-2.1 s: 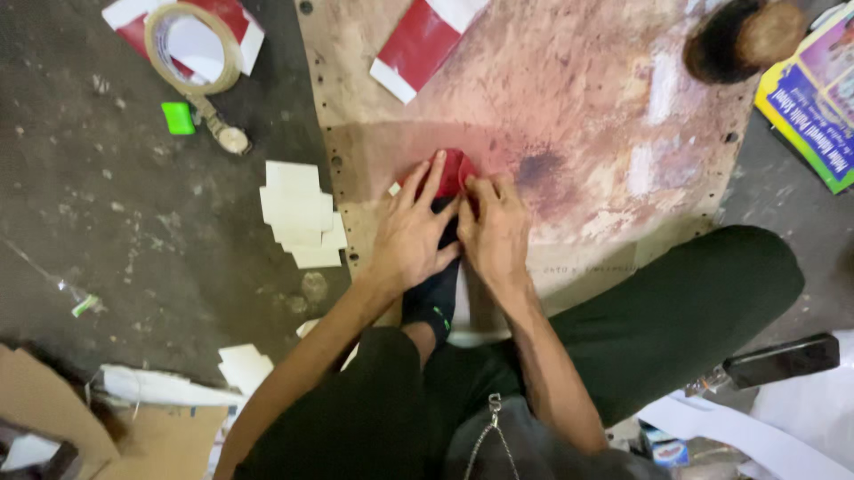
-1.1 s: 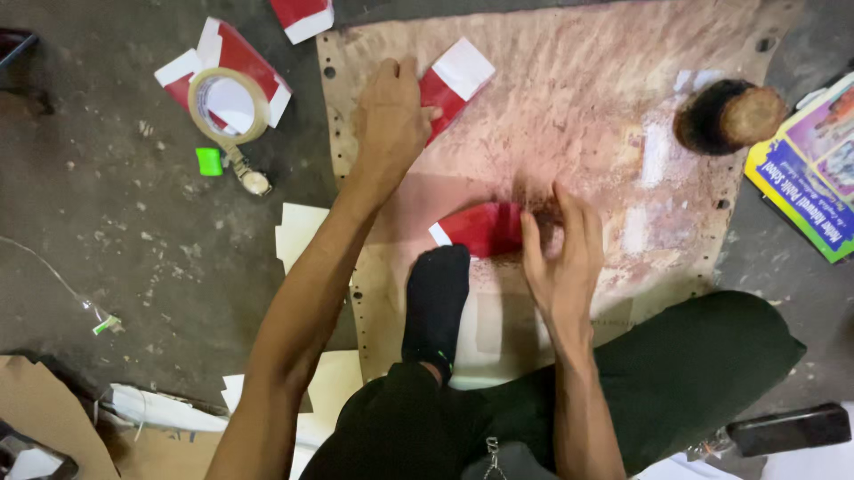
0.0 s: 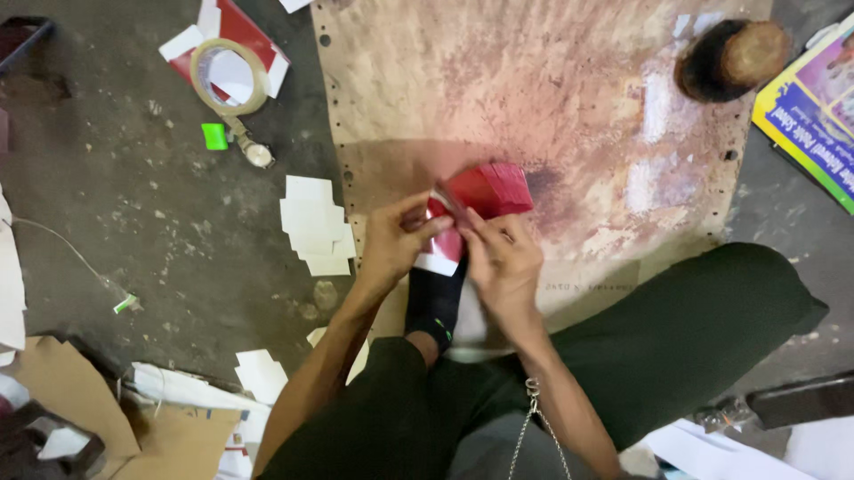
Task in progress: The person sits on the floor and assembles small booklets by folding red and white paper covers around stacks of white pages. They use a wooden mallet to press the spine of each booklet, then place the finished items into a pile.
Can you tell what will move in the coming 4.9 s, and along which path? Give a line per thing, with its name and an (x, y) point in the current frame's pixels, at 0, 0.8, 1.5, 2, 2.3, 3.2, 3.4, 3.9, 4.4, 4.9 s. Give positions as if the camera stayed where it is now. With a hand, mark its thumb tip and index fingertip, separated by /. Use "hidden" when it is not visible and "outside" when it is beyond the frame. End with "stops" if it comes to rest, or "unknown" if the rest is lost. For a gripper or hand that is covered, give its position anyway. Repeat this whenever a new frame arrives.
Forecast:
stack of folded red paper covers: (491, 191) (476, 188) (453, 180) (445, 183) (443, 173) (439, 175) (439, 172) (441, 191) (439, 191) (434, 180)
folded red cover with white ends: (442, 235) (461, 210) (458, 215) hidden hidden hidden hidden hidden hidden hidden
left hand: (447, 224)/(444, 197) (447, 211)/(461, 184) (424, 226)/(446, 200) (440, 243)/(448, 208) (447, 247)/(450, 207) (455, 250)/(448, 205) (459, 251)/(447, 204) (461, 260)/(446, 209) (458, 266)/(446, 219) (457, 262)/(444, 217)
right hand: (474, 236)/(477, 223) (471, 230)/(488, 230) (520, 235)/(516, 206) (483, 208)/(502, 187) (489, 197)/(503, 179) (484, 191)/(494, 173) (485, 195)/(496, 177) (483, 197)/(493, 183) (478, 203)/(486, 186) (475, 212)/(486, 191)

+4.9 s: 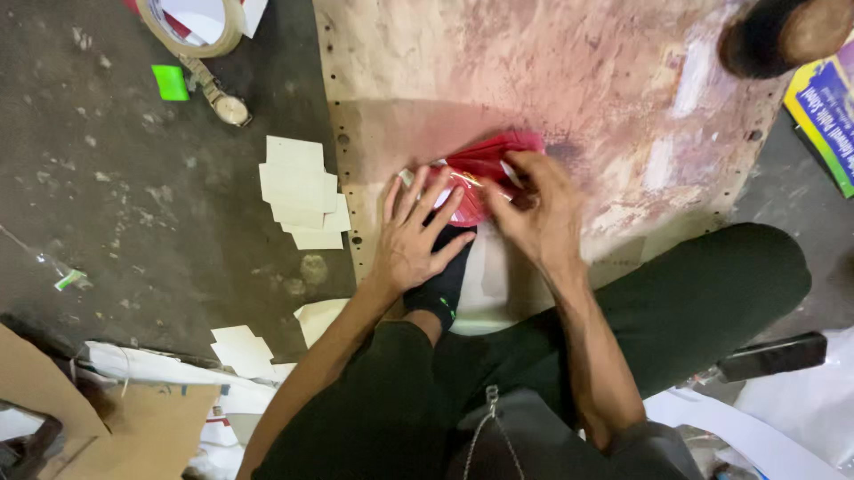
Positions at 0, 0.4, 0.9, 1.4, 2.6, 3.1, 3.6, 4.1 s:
left hand: (471, 244)/(461, 196) (469, 249)/(456, 197) (469, 245)/(454, 195) (465, 244)/(452, 192) (464, 240)/(447, 187) (465, 239)/(452, 185) (464, 224)/(449, 173) (457, 224)/(443, 177)
right hand: (498, 193)/(514, 170) (494, 190)/(509, 170) (492, 190)/(504, 172) (486, 192)/(503, 171) (485, 182)/(497, 160) (486, 182)/(502, 159) (481, 171)/(500, 143) (469, 175)/(491, 147)

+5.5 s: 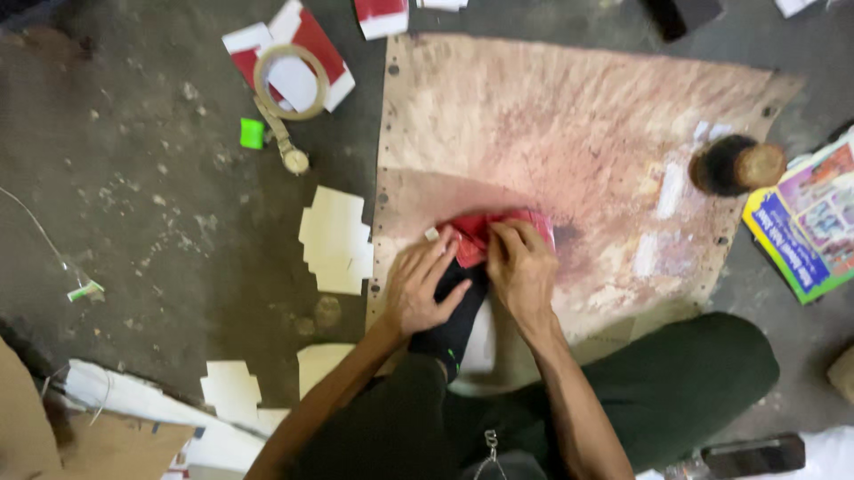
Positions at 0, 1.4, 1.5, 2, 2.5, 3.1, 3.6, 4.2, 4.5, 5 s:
stack of folded red paper covers: (486, 233) (505, 218) (500, 217) (498, 225) (480, 236) (506, 243) (498, 240) (484, 224) (499, 244) (500, 228)
left hand: (465, 279)/(452, 238) (480, 210)/(479, 193) (490, 231)/(476, 195) (475, 226)/(486, 191) (492, 241)/(502, 226) (488, 253)/(496, 217) (484, 260)/(493, 190) (478, 214)/(484, 197) (482, 222)/(486, 204) (487, 246)/(487, 220)
right hand: (484, 232)/(492, 217) (490, 245)/(502, 224) (508, 232)/(526, 215) (511, 223)/(547, 203) (513, 237)/(517, 213) (582, 229)/(613, 203) (589, 201)/(535, 178) (460, 277)/(500, 208) (491, 239)/(530, 191) (519, 244)/(528, 211)

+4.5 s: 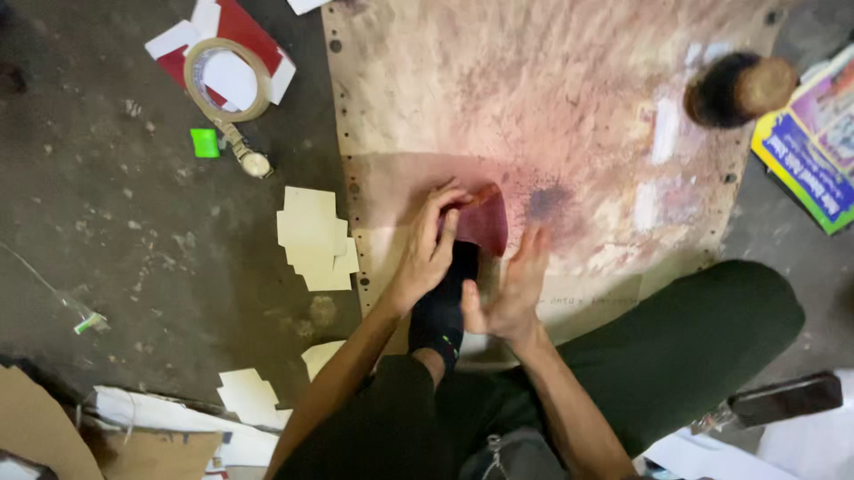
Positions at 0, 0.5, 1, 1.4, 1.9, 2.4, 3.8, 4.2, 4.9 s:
stack of folded red paper covers: (478, 220) (477, 206) (464, 182) (438, 189) (466, 196) (451, 229) (204, 281) stops
stack of unfolded red and white covers: (251, 40) (251, 40) (251, 40) (251, 40) (251, 40) (251, 40) (251, 40) (224, 28) (476, 157)
left hand: (458, 198)/(461, 178) (466, 224)/(461, 196) (465, 192)/(453, 176) (459, 196)/(453, 183) (448, 218)/(453, 197) (452, 221)/(457, 200) (174, 279)/(128, 292) (196, 54)/(177, 34) (323, 118)/(289, 83)
right hand: (470, 216)/(502, 161) (502, 217)/(507, 180) (533, 128)/(522, 120) (464, 127)/(464, 116) (481, 207)/(490, 170) (468, 197)/(469, 168) (404, 158)/(411, 124) (237, 28)/outside (511, 150)/(527, 110)

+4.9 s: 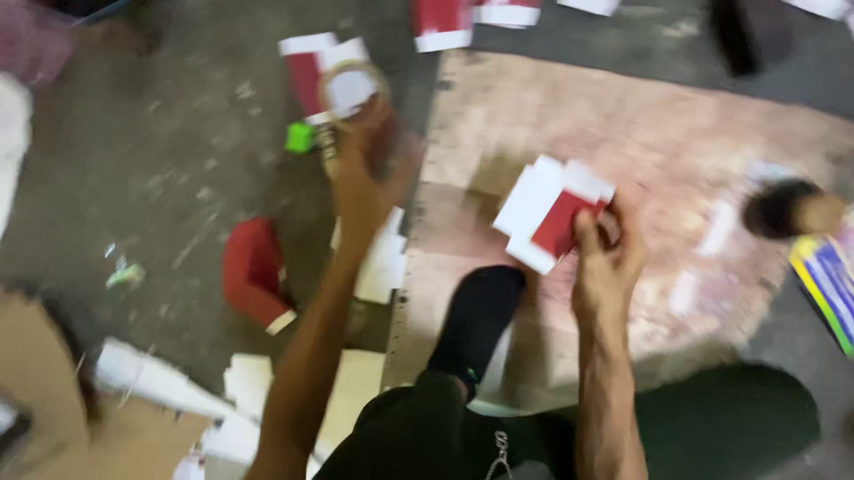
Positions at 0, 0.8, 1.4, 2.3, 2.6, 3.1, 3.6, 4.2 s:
stack of unfolded red and white covers: (552, 213) (549, 265) (542, 244) (534, 262) (533, 254) (554, 258) (558, 281) (601, 273)
left hand: (417, 150)/(395, 114) (532, 273)/(543, 245) (530, 248)/(532, 231) (528, 272)/(529, 259) (538, 276)/(534, 252) (540, 272)/(531, 252) (534, 283)/(526, 264) (576, 278)/(583, 254)
right hand: (580, 213)/(602, 181) (546, 267)/(596, 244) (541, 252)/(561, 237) (564, 283)/(557, 274) (562, 275)/(563, 271) (580, 276)/(595, 270) (568, 289)/(577, 283) (590, 284)/(640, 284)

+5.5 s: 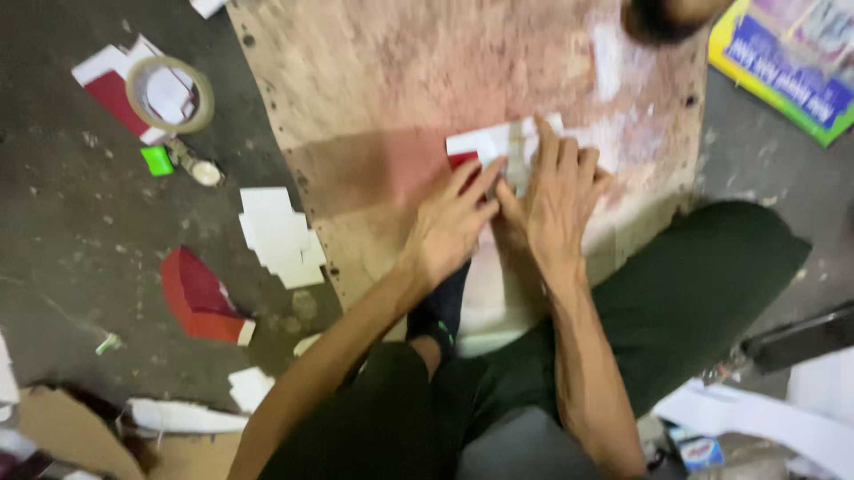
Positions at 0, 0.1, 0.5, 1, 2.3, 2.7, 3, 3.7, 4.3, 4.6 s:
stack of unfolded red and white covers: (506, 155) (503, 167) (514, 155) (506, 177) (514, 168) stops
round wooden mallet: (671, 13) (671, 13) (671, 13) (671, 13) outside (678, 148) (603, 192) (555, 142) outside outside
left hand: (473, 232)/(502, 196) (469, 234)/(502, 194) (502, 216)/(518, 184) (498, 216)/(514, 180) (507, 213)/(508, 178) (502, 210)/(486, 151) (501, 207)/(477, 139) (489, 205)/(489, 147) (482, 224)/(513, 196) (487, 221)/(520, 188)
right hand: (507, 180)/(551, 118) (516, 167)/(564, 122) (547, 179)/(608, 146) (544, 183)/(595, 150) outside (627, 194)/(668, 168) (568, 187)/(609, 148) (535, 167)/(565, 135) outside outside

